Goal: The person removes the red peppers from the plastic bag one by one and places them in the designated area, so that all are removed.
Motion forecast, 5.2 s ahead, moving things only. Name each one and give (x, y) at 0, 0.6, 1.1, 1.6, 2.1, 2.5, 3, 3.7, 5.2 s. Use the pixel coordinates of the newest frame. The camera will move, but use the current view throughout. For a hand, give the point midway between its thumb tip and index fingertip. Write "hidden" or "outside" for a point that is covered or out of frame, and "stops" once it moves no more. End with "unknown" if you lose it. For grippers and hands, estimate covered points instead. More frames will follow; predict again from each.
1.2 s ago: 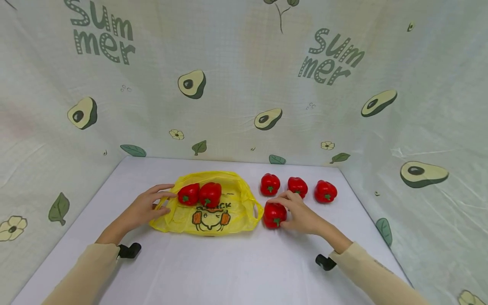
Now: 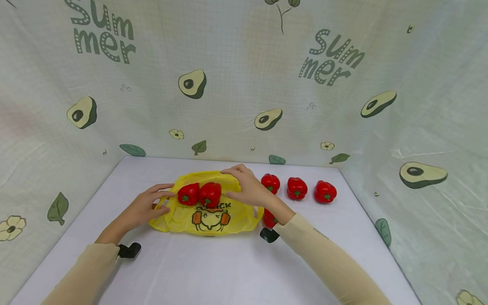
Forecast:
red bell pepper: (210, 195) (210, 195) (209, 196) (209, 196) (209, 199) (211, 199) (224, 196) (266, 184) (305, 208)
right hand: (224, 185) (209, 192) (206, 194) (205, 197) (205, 200) (207, 201) (219, 197) (264, 186) (306, 210)

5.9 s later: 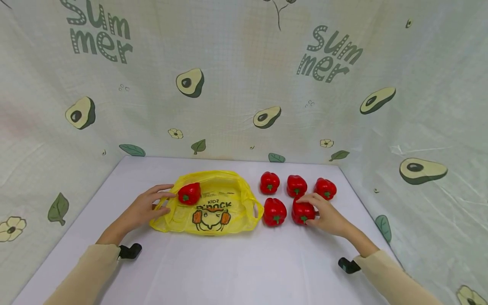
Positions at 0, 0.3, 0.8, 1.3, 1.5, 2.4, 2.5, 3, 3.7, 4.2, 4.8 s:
right hand: (304, 215) (303, 216) (305, 215) (296, 195) (275, 189) (198, 191) (193, 191) (186, 192) (183, 196) (184, 200) (191, 200)

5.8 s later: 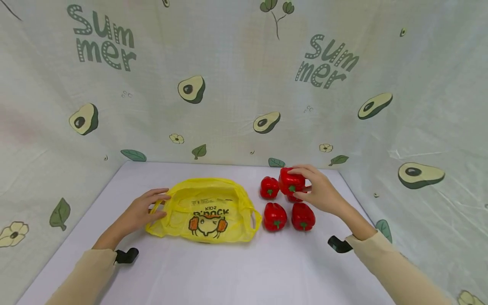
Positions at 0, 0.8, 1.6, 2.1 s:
red bell pepper: (292, 182) (332, 200) (333, 216) (332, 218)
right hand: (294, 185) (335, 206) (338, 220) (335, 222)

